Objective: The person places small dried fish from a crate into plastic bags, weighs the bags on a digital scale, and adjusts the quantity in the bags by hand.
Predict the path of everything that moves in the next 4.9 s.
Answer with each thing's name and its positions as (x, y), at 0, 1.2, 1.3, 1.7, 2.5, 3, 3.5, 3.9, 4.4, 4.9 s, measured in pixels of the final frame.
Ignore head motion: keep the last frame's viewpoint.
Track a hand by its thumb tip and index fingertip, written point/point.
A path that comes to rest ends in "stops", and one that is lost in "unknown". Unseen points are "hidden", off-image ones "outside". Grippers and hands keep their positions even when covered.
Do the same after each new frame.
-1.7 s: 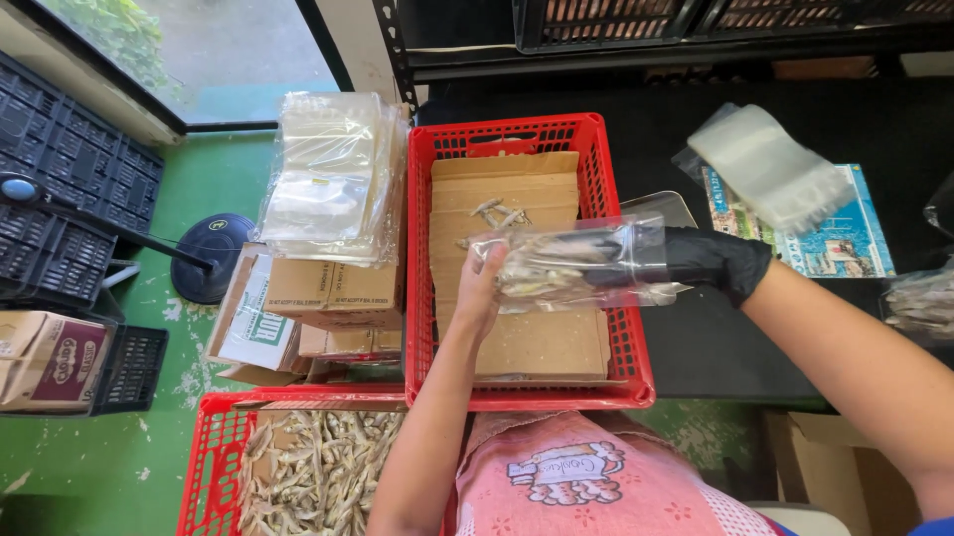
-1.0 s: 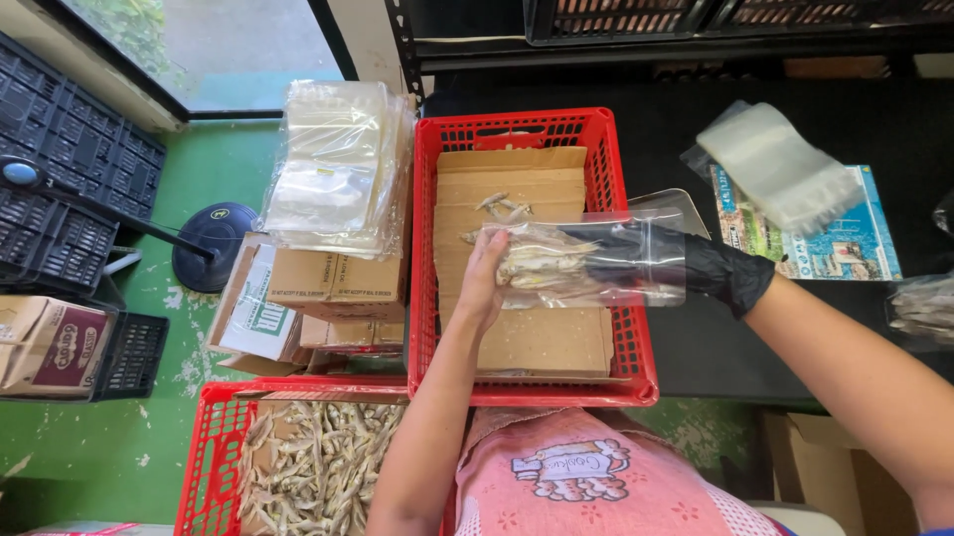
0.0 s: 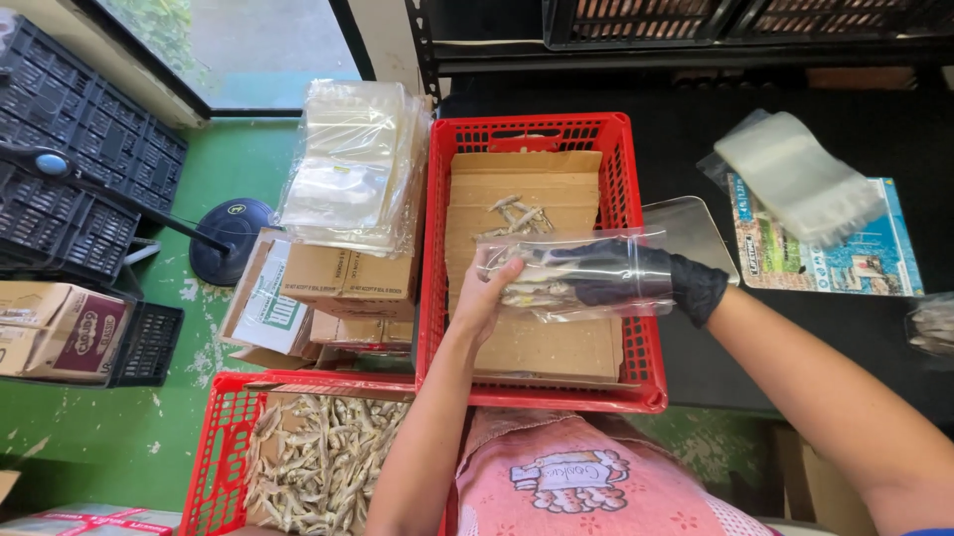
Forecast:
clear plastic bag of dried fish: (566, 275) (495, 226) (495, 226) (496, 220) (502, 259) (476, 235) (484, 234) (491, 237) (509, 246) (534, 249)
handful of small dried fish: hidden hidden hidden hidden hidden hidden (532, 243) (564, 220) (604, 227) (587, 240)
left hand: (520, 262)/(506, 249) (441, 239)/(456, 241) (440, 238)/(457, 241) (440, 234)/(459, 236) (455, 267)/(474, 273) (438, 250)/(459, 260) (445, 250)/(466, 260) (449, 250)/(473, 260) (465, 249)/(445, 233) (486, 256)/(463, 240)
right hand: (588, 253)/(566, 256) (521, 310)/(518, 290) (518, 312)/(517, 295) (522, 308)/(512, 291) (559, 201)/(576, 180) (509, 259)/(527, 238) (516, 245)/(521, 235) (550, 210)/(548, 202) (600, 229)/(592, 221) (582, 240)/(577, 229)

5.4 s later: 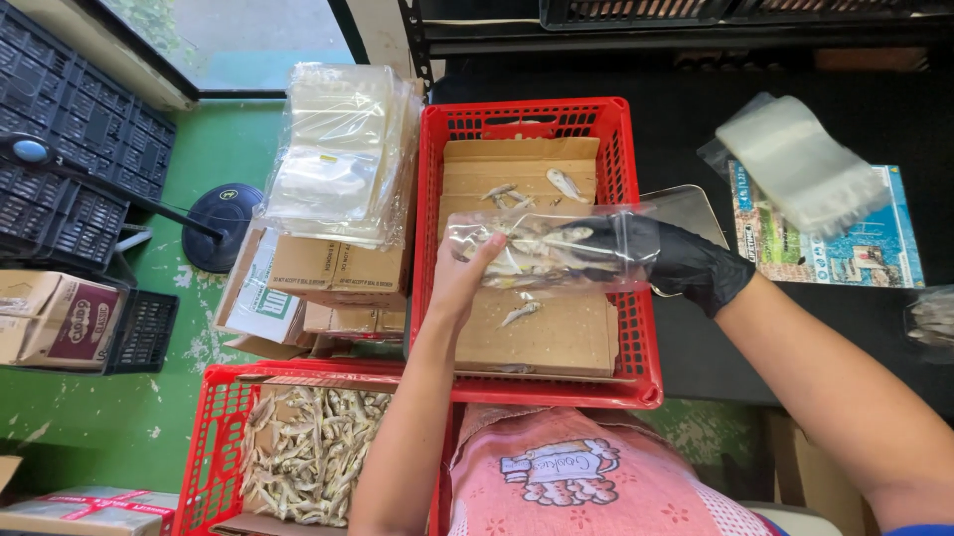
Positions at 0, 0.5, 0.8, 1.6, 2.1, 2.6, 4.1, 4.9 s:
clear plastic bag of dried fish: (546, 250) (557, 252) (549, 254) (544, 255) (525, 245) (479, 207) (463, 201) (445, 196)
left hand: (505, 242)/(482, 228) (504, 233)/(489, 220) (492, 245)/(477, 226) (503, 268)/(478, 247) (491, 258)/(457, 241) (433, 237)/(408, 230) (420, 230)/(402, 227) (397, 222)/(379, 220)
right hand: (598, 234)/(576, 223) (604, 236)/(577, 224) (606, 239)/(584, 230) (579, 234)/(571, 230) (550, 216)/(543, 213) (527, 247)/(535, 229) (505, 265)/(515, 260) (460, 236)/(473, 233)

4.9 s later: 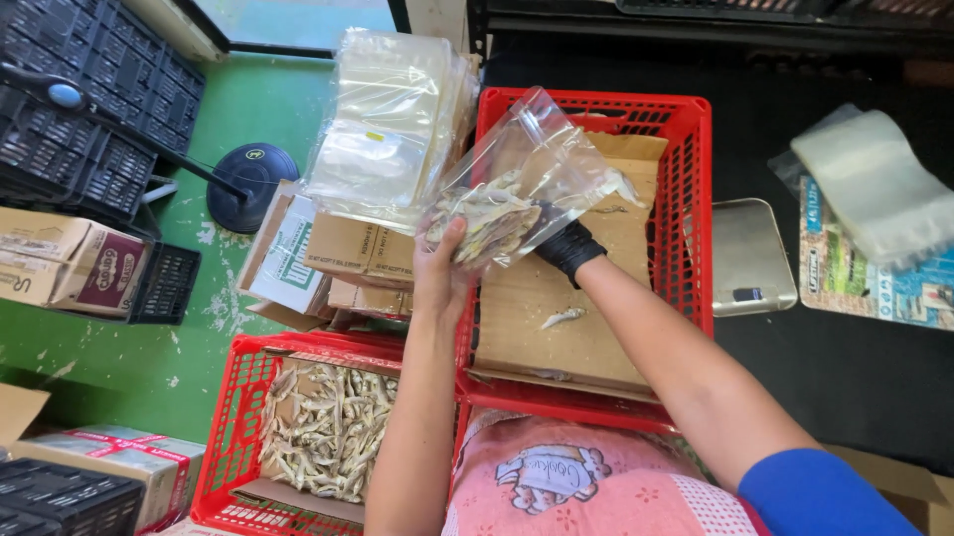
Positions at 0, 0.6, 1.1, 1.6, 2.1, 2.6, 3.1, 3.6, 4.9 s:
clear plastic bag of dried fish: (516, 186) (514, 179) (490, 196) (556, 243) (580, 256) (596, 252) (597, 254) (599, 252) (613, 278)
handful of small dried fish: hidden hidden (587, 217) (659, 242) (640, 261) (627, 251) (619, 248) (619, 242) hidden
left hand: (464, 210)/(440, 204) (464, 207)/(438, 198) (439, 221)/(414, 215) (515, 254)/(482, 215) (542, 260)/(511, 216) (552, 259)/(521, 219) (557, 262)/(522, 224) (565, 262)/(528, 216) (580, 298)/(546, 244)
right hand: (510, 223)/(523, 221) (485, 230)/(489, 220) (575, 231)/(575, 219) (649, 265)/(650, 247) (679, 286)/(683, 271) (651, 243)/(634, 231) (646, 233)/(634, 221) (655, 228)/(636, 210) (655, 260)/(636, 246)

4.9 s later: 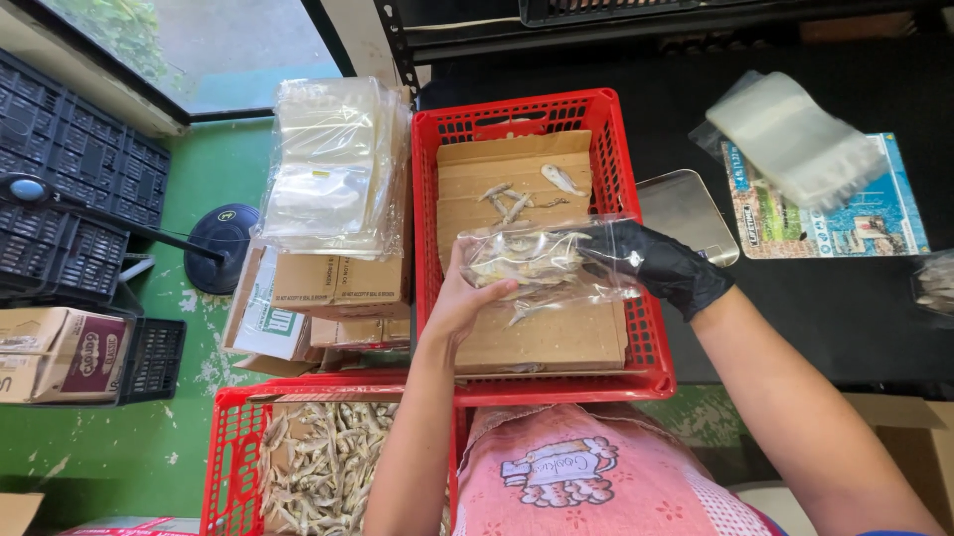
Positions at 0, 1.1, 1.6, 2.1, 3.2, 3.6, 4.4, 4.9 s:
clear plastic bag of dried fish: (546, 264) (484, 228) (457, 213) (454, 207) (480, 204) (460, 210) (461, 227) (509, 238)
handful of small dried fish: hidden hidden hidden hidden hidden hidden (555, 184) (561, 227)
left hand: (521, 287)/(483, 244) (454, 250)/(415, 236) (419, 236)/(384, 230) (414, 229)/(383, 227) (437, 228)/(408, 223) (416, 235)/(390, 232) (427, 239)/(396, 227) (470, 245)/(438, 217)
right hand: (574, 238)/(558, 230) (565, 186)/(562, 167) (531, 242)/(527, 233) (505, 214)/(511, 201) (478, 257)/(480, 243) (512, 191)/(512, 180) (564, 189)/(562, 187) (585, 228)/(579, 226)

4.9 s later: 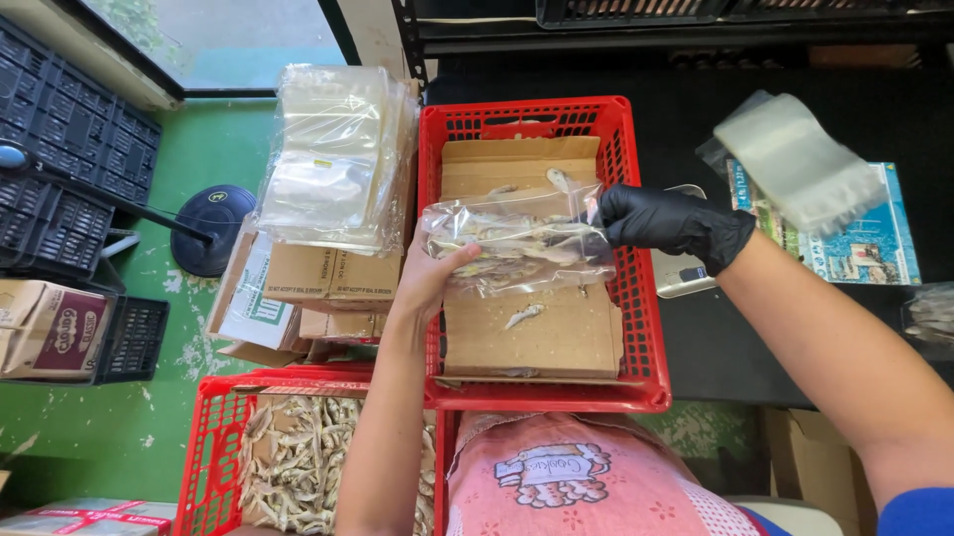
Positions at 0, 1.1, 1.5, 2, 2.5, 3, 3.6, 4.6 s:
clear plastic bag of dried fish: (516, 243) (554, 244) (595, 248) (735, 213) (708, 213) stops
left hand: (480, 248)/(448, 217) (522, 256)/(486, 228) (558, 261)/(523, 226) (667, 245)/(626, 193) (647, 247)/(626, 212) (494, 271)/(480, 252) (494, 273)/(489, 259) (502, 277)/(499, 265)
right hand: (593, 238)/(587, 235) (593, 226)/(586, 211) (628, 245)/(626, 237) (795, 221)/(843, 206) (750, 173)/(753, 179) (540, 244)/(537, 239) (498, 205)/(502, 197) (508, 216)/(503, 208)

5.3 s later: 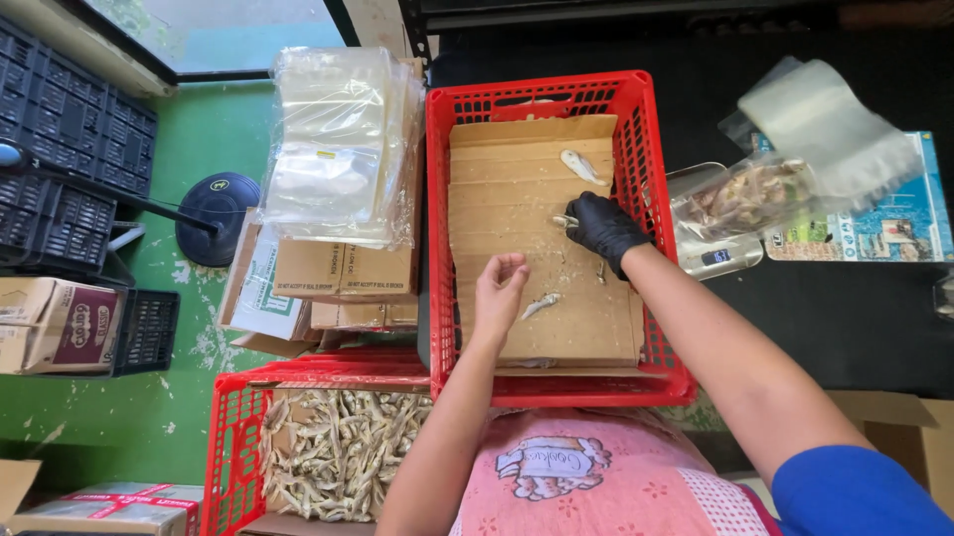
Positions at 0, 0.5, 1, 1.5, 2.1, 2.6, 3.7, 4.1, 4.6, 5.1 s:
clear plastic bag of dried fish: (745, 197) (745, 197) (745, 197) (745, 197) (756, 199) (744, 198) (756, 199) (766, 184) (743, 187) (751, 185)
handful of small dried fish: (566, 222) (531, 309) (560, 293) (818, 168) hidden hidden hidden hidden hidden hidden
left hand: (526, 269)/(522, 257) (523, 269)/(520, 256) (524, 269)/(523, 256) (692, 238)/(666, 179) (744, 231)/(734, 193) (727, 234)/(729, 195) (765, 184)/(754, 182) (742, 168)/(731, 166) (729, 213)/(737, 155) (749, 225)/(736, 181)
right hand: (568, 234)/(570, 223) (531, 313)/(529, 293) (557, 308)/(551, 282) (816, 186)/(815, 162) (789, 197)/(788, 183) (778, 206)/(776, 198) (788, 186)/(779, 187) (800, 152)/(801, 160) (775, 156)/(786, 165) (801, 127)/(809, 148)

